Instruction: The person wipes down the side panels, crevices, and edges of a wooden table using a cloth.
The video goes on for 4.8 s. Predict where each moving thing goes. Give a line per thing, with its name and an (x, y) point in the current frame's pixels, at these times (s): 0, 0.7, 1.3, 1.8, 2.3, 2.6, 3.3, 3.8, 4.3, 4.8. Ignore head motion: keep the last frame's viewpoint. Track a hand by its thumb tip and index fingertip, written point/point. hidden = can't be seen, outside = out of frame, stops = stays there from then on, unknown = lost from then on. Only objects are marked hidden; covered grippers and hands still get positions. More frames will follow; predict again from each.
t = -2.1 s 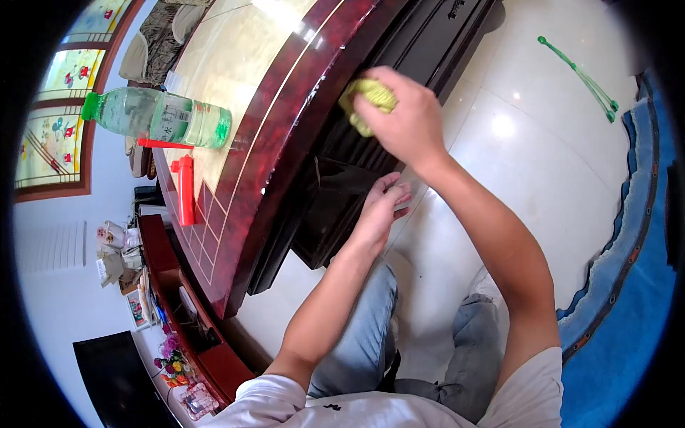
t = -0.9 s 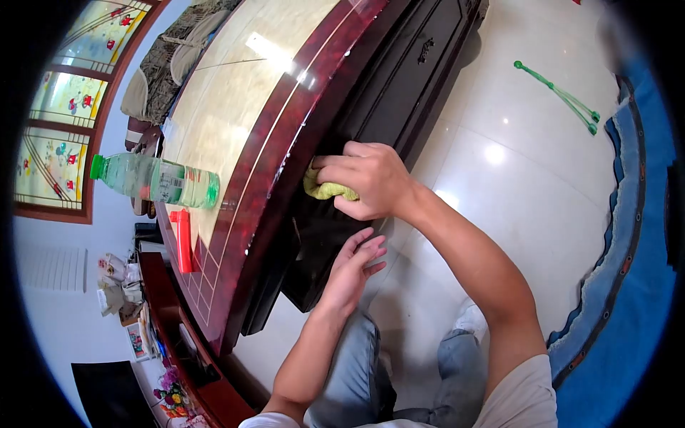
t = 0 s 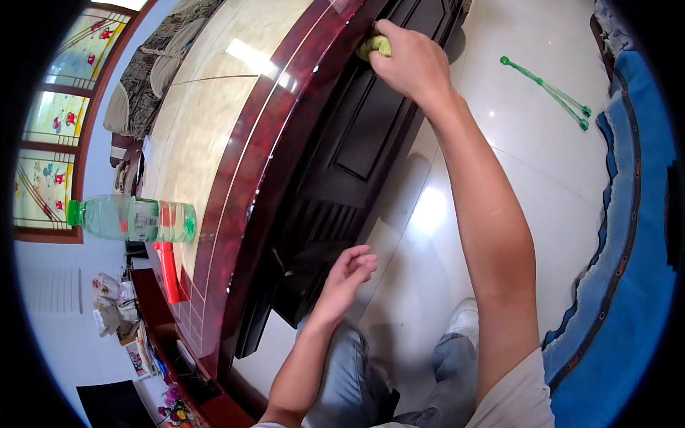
yellow cleaning cloth: (375, 47) (302, 260) (319, 209) (320, 212) (330, 215) (327, 216) (331, 230) (348, 214) (347, 244) (356, 220)
left hand: (370, 263)/(368, 248) (386, 297)/(382, 275) (382, 304)/(373, 284) (380, 309)/(372, 287) (380, 314)/(371, 286) (382, 312)/(373, 288) (381, 314)/(372, 292) (371, 318)/(365, 298) (369, 319)/(363, 295) (371, 317)/(366, 290)
right hand: (376, 56)/(377, 38) (303, 283)/(285, 270) (310, 213)/(323, 191) (311, 214)/(318, 196) (320, 216)/(329, 198) (314, 224)/(321, 206) (323, 231)/(333, 212) (341, 214)/(350, 199) (338, 242)/(343, 230) (347, 216)/(353, 204)

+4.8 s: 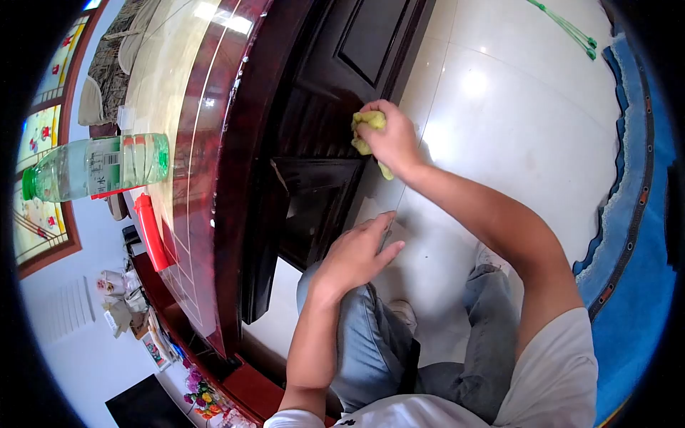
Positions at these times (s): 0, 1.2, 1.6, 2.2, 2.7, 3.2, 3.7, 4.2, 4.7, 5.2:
yellow cleaning cloth: (368, 131) (378, 139) (373, 161) (386, 118) (391, 101) (389, 118) (398, 69) (371, 102) (379, 13) (360, 21)
right hand: (357, 127)/(363, 113) (373, 127)/(381, 119) (371, 151)/(377, 142) (384, 107)/(396, 103) (396, 91)/(404, 86) (389, 115)/(394, 101) (395, 53)/(403, 51) (371, 95)/(370, 95) (363, 13)/outside (322, 25)/outside

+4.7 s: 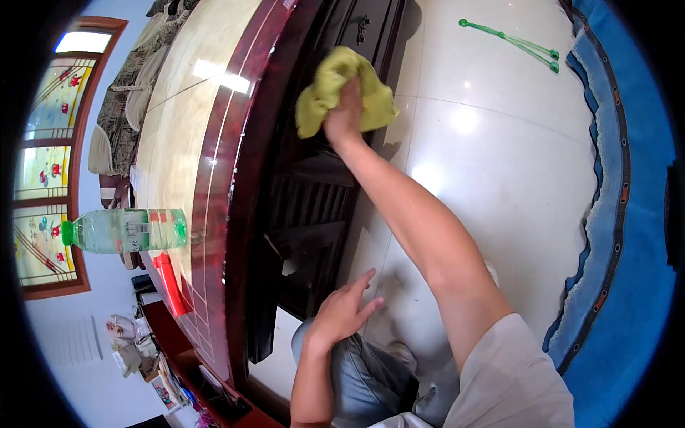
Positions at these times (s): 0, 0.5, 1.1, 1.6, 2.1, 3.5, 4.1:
yellow cleaning cloth: (342, 91) (322, 109) (373, 171) (380, 234) (371, 175) (318, 72) (335, 30)
left hand: (381, 301)/(369, 272) (382, 290)/(373, 263) (365, 229)/(358, 218) (355, 218)/(371, 201) (365, 220)/(364, 207) (318, 59)/(308, 19) outside
right hand: (329, 94)/(347, 74) (292, 117)/(318, 78) (381, 168)/(382, 155) (385, 261)/(363, 202) (378, 183)/(374, 144) (315, 103)/(320, 76) (338, 50)/(338, 23)

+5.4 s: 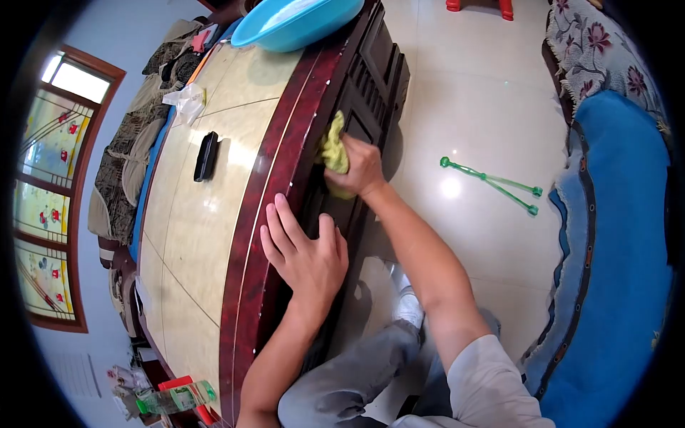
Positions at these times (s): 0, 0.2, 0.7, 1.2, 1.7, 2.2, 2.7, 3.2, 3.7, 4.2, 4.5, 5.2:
yellow cleaning cloth: (335, 152) (349, 115) (348, 149) (322, 270) (363, 183) (338, 286) (360, 226) (356, 260) (370, 149) (359, 126) (380, 156) (378, 188)
left hand: (332, 228)/(322, 224) (329, 224)/(322, 227) (331, 228)/(323, 229) (374, 304)/(372, 288) (362, 309)/(358, 298) (393, 316)/(393, 302) (349, 313)/(348, 292) (340, 285)/(342, 276) (351, 270)/(358, 250) (357, 252)/(357, 230) (366, 250)/(359, 225) (379, 264)/(372, 236)
right hand: (326, 171)/(331, 138) (336, 124)/(346, 99) (327, 166)/(331, 156) (309, 282)/(307, 272) (353, 176)/(352, 171) (320, 304)/(324, 292) (347, 225)/(349, 218) (346, 263)/(345, 257) (358, 145)/(355, 145) (337, 140)/(342, 127) (372, 139)/(372, 140) (364, 186)/(361, 190)

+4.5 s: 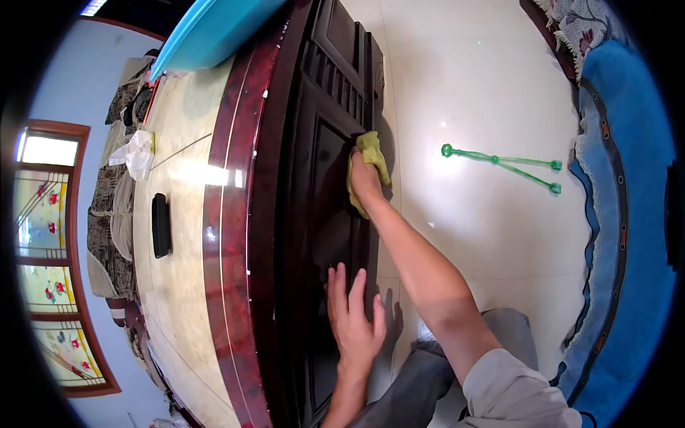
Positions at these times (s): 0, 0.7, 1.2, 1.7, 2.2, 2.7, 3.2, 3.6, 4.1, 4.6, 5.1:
yellow cleaning cloth: (368, 164) (375, 204) (411, 309) (474, 271) (483, 150) (383, 41) (331, 73) (337, 82) (337, 36) outside (330, 21)
left hand: (375, 298)/(361, 271) (395, 310)/(380, 282) (409, 346)/(408, 322) (330, 127)/(328, 70) (332, 99)/(336, 71) (334, 94)/(340, 70) (329, 83)/(340, 60) (378, 102)/(379, 78) (364, 107)/(354, 80) (372, 90)/(359, 62) (356, 98)/(342, 72)
right hand: (354, 146)/(355, 144) (358, 206)/(355, 210) (394, 302)/(399, 296) (459, 245)/(466, 256) (461, 159)/(469, 145) (362, 27)/(362, 38) (325, 100)/(309, 80) (327, 106)/(314, 100) (333, 45)/(319, 36) (320, 21)/outside (324, 28)/(316, 11)

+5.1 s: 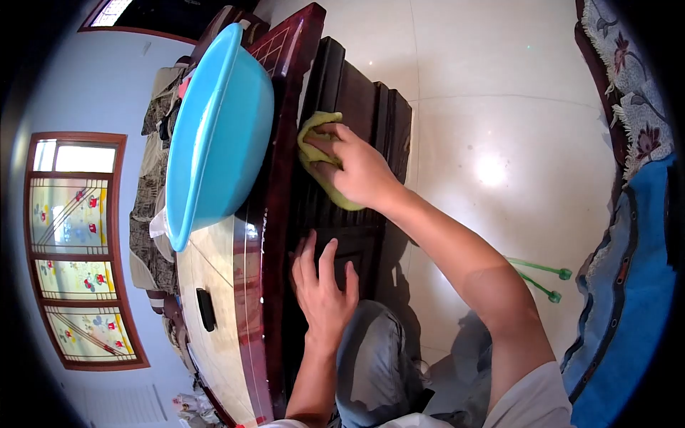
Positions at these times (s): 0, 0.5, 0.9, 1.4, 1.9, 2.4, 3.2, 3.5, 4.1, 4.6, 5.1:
yellow cleaning cloth: (324, 155) (337, 82) (344, 58) (321, 164) (342, 73) (334, 151) (322, 208) (322, 230) (331, 210) (340, 217) (343, 248)
left hand: (345, 266)/(332, 243) (341, 246)/(328, 227) (344, 246)/(334, 231) (353, 241)/(347, 236) (349, 241)/(345, 232) (365, 250)/(360, 240) (421, 306)/(417, 283) (421, 308)/(416, 287) (424, 320)/(418, 297) (421, 314)/(416, 291) (405, 303)/(396, 283)
right hand: (318, 167)/(307, 141) (333, 91)/(326, 77) (339, 61)/(341, 52) (330, 196)/(316, 162) (341, 50)/(349, 45) (325, 144)/(331, 117) (308, 198)/(312, 177) (313, 222)/(325, 196) (327, 200)/(331, 179) (335, 197)/(343, 181) (337, 224)/(345, 209)

